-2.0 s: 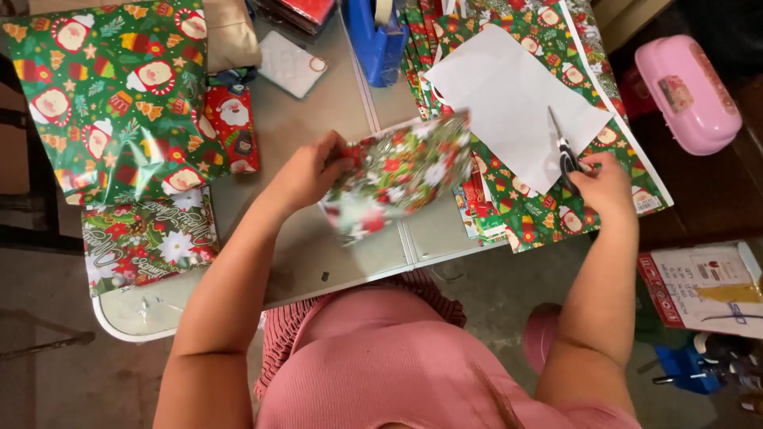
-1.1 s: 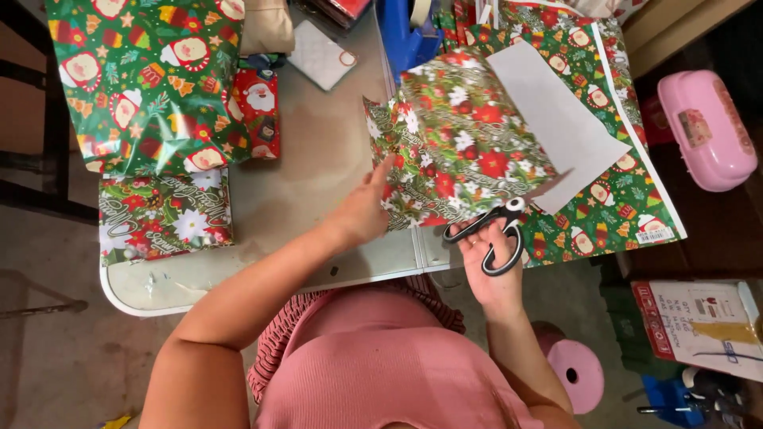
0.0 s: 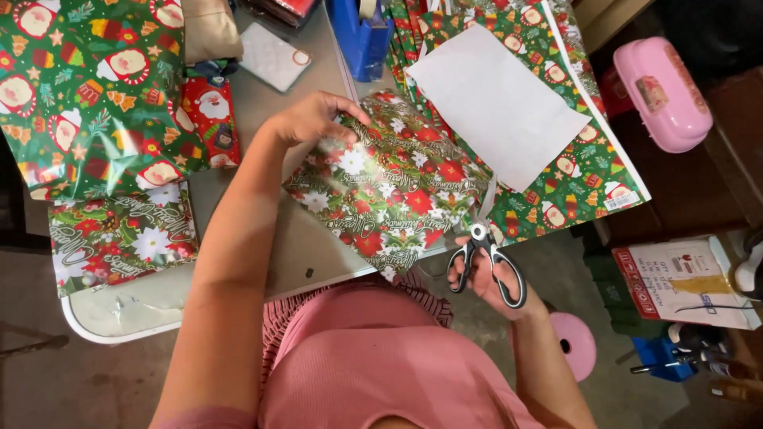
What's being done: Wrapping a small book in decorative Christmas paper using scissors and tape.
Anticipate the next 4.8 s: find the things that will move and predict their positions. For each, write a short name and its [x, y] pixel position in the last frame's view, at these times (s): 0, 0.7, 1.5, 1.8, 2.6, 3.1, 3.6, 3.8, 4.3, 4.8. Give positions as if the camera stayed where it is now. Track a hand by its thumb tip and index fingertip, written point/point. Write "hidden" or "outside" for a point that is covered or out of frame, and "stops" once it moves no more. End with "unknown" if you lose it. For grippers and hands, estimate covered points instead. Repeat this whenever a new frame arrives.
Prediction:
black-handled scissors: [480, 236] [456, 254] [454, 254] [450, 255] [444, 253] [437, 247] [426, 237] [422, 234] [415, 223] [411, 220]
poinsettia-print wrapping paper piece: [387, 185] [368, 187] [366, 188] [366, 189] [371, 194] [373, 200] [372, 203] [371, 201] [365, 207] [361, 212]
left hand: [356, 140]/[368, 124] [341, 136]/[361, 120] [340, 137]/[359, 121] [340, 138]/[359, 122] [348, 150]/[368, 129] [352, 154]/[374, 133] [356, 158]/[378, 137] [354, 155]/[375, 134] [356, 161]/[379, 139] [359, 161]/[382, 139]
right hand: [495, 265]/[456, 244] [482, 293]/[447, 261] [469, 283]/[446, 261] [462, 284]/[445, 263] [452, 276]/[438, 260] [443, 266]/[430, 257] [433, 259]/[435, 247] [429, 255]/[435, 250] [422, 243]/[428, 243] [416, 237]/[423, 238]

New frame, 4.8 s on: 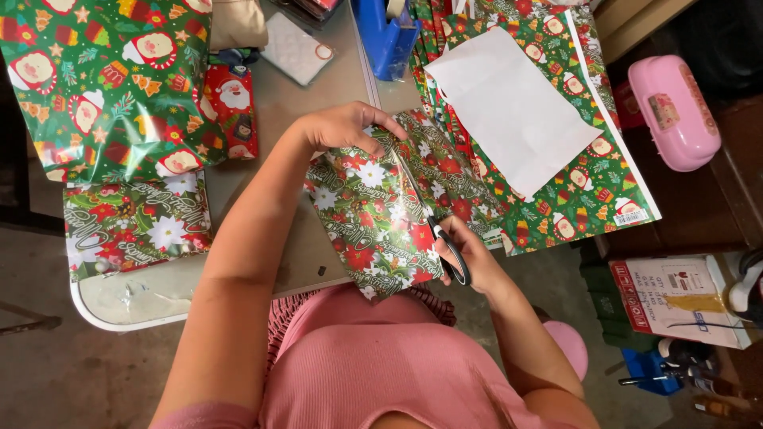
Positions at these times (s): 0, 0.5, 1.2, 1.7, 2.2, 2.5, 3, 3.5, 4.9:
black-handled scissors: [432, 222] [429, 214] [423, 197] [421, 194] [422, 193] [496, 170] [531, 125] [534, 115] [536, 107]
poinsettia-print wrapping paper piece: [381, 211] [380, 213] [379, 220] [377, 218] [382, 218] [375, 209] [399, 211] [374, 182] [377, 162]
pointed poinsettia-print paper offcut: hidden hidden [465, 172] [465, 172] [465, 172] [465, 172] [483, 196] [502, 157] [501, 136]
left hand: [383, 159]/[408, 138] [381, 162]/[405, 141] [390, 169]/[416, 144] [392, 172]/[418, 145] [393, 174]/[420, 146] [375, 167]/[401, 148] [392, 172]/[419, 159] [339, 138]/[344, 126] [317, 139]/[319, 129]
right hand: [436, 240]/[442, 240] [431, 234]/[437, 232] [429, 217]/[434, 217] [425, 212]/[431, 212] [422, 213]/[427, 207] [480, 196]/[489, 169] [496, 166]/[515, 137] [535, 139]/[547, 124] [429, 168]/[433, 141]

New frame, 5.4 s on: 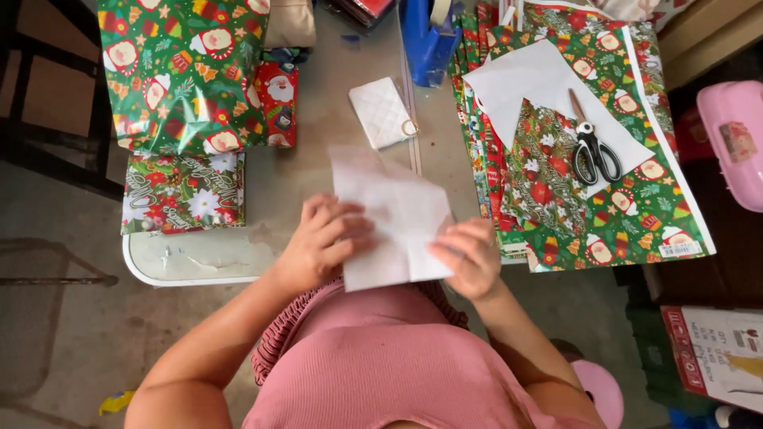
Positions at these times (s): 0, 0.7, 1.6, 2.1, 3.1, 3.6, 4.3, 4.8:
poinsettia-print wrapping paper piece: [391, 223] [372, 200] [370, 198] [367, 196] [368, 197] [372, 200] [345, 183] [368, 229]
left hand: [360, 245]/[377, 243] [346, 247]/[328, 247] [387, 257]/[390, 227] [391, 266]/[388, 227] [378, 277]/[376, 229] [354, 246]/[332, 230] [318, 183]/[302, 164] [305, 258]/[317, 196]
right hand: [433, 259]/[430, 252] [411, 233]/[420, 225] [406, 227]/[424, 211] [389, 237]/[390, 220] [367, 286]/[386, 218] [399, 276]/[423, 227] [380, 246]/[385, 221] [389, 251]/[376, 243]

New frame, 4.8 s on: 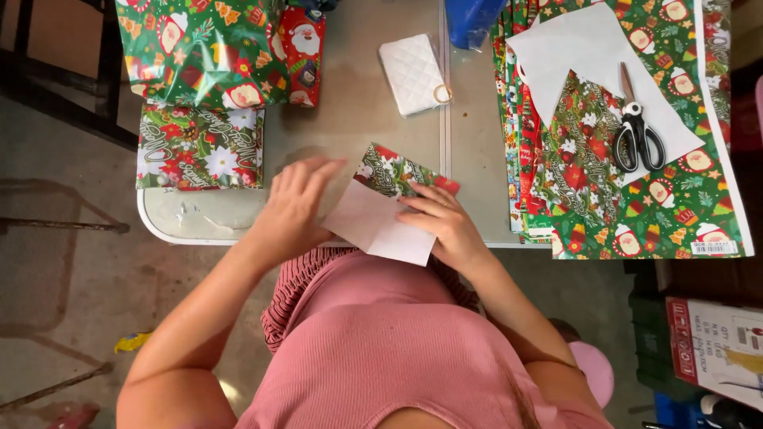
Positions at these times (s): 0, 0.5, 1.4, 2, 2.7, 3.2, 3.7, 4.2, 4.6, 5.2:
left hand: [323, 227]/[340, 164] [354, 235]/[349, 228] [363, 236]/[351, 232] [366, 227]/[347, 220] [364, 227]/[345, 222] [364, 226]/[345, 222] [363, 227]/[345, 222] [363, 227]/[345, 222] [355, 209]/[365, 194] [368, 246]/[370, 214]
right hand: [411, 227]/[398, 218] [438, 227]/[422, 220] [423, 230]/[439, 239] [421, 219]/[437, 217] [416, 232]/[417, 221] [415, 232]/[419, 221] [415, 232]/[419, 223] [414, 233]/[420, 224] [415, 230]/[415, 218] [407, 220]/[411, 214]

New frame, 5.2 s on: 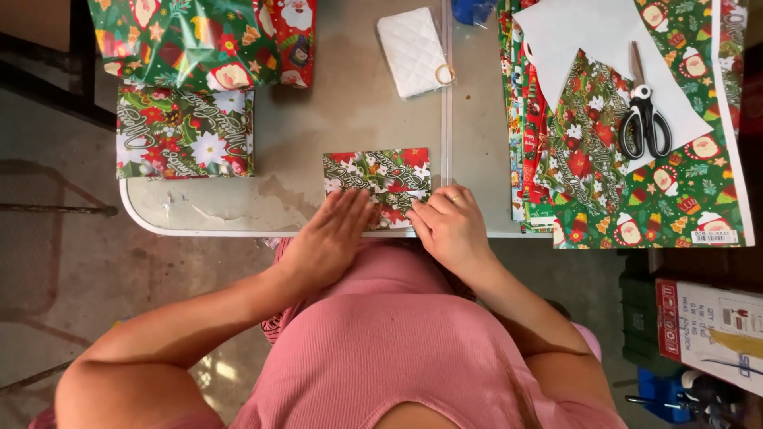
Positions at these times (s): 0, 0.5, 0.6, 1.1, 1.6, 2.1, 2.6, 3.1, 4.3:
strip of clear tape: hidden hidden hidden hidden hidden hidden hidden [505, 35] [413, 126]
left hand: [369, 239]/[371, 206] [395, 198]/[389, 195] [400, 201]/[388, 199] [397, 228]/[388, 204] [331, 234]/[333, 205] [356, 227]/[358, 201] [363, 208]/[367, 177] outside [370, 140]/[363, 128]
right hand: [409, 212]/[413, 205] [410, 199]/[419, 199] [406, 198]/[416, 194] [396, 235]/[409, 197] [430, 229]/[434, 204] [443, 149]/[449, 142] outside [499, 41]/[500, 53] [451, 141]/[437, 111]

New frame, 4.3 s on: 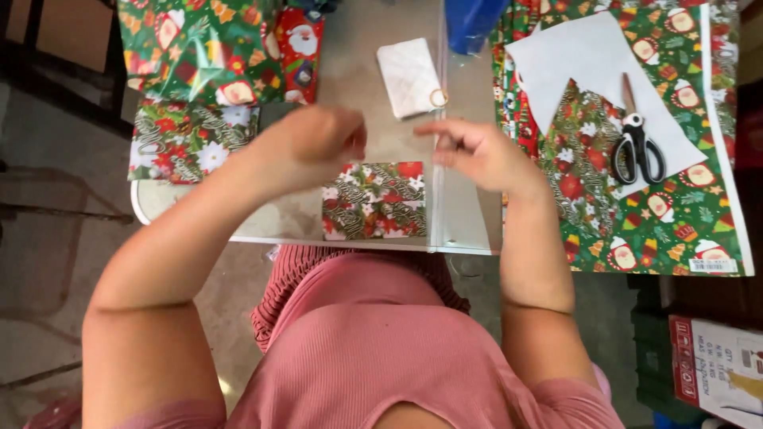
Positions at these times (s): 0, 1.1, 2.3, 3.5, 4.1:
strip of clear tape: [399, 145] [370, 208] [380, 201] [363, 202] hidden
left hand: [360, 156]/[353, 146] [353, 210]/[350, 184] [355, 210]/[348, 181] [340, 198]/[344, 178] [360, 230]/[368, 214]
right hand: [434, 160]/[421, 132] [391, 206]/[386, 192] [421, 190]/[421, 179] [374, 192]/[367, 178] [344, 200]/[371, 182]

